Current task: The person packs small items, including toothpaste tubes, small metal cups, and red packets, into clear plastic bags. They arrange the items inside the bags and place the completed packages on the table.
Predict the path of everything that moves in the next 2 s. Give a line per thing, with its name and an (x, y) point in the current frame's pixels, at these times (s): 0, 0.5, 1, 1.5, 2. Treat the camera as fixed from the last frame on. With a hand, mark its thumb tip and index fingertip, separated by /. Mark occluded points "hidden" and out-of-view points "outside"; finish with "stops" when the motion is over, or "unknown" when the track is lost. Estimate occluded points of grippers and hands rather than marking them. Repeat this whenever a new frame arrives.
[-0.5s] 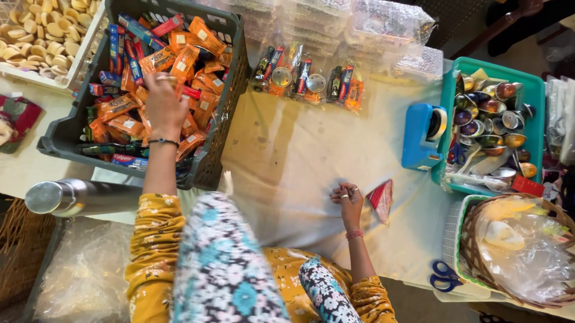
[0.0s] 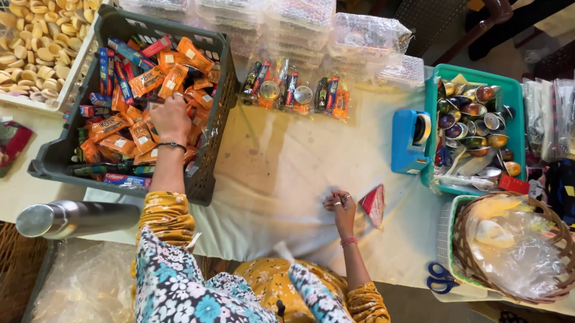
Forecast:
small red toothpaste tube: (231, 137) (289, 166) (322, 188) (313, 181) (319, 181)
small orange packet: hidden (280, 168) (315, 186) (291, 176) (267, 165)
dark green sachet: hidden hidden hidden (259, 185) (269, 178)
red triangular packet: (373, 204) (373, 204) (373, 204) (373, 204) (372, 188)
left hand: (177, 110)/(176, 103) (287, 165)/(283, 161) (318, 189)/(314, 173) (294, 174)/(287, 155) (312, 194)/(311, 182)
right hand: (336, 195)/(333, 192) (336, 194)/(334, 192) (336, 197)/(333, 194) (342, 197)/(341, 193) (363, 199)/(365, 188)

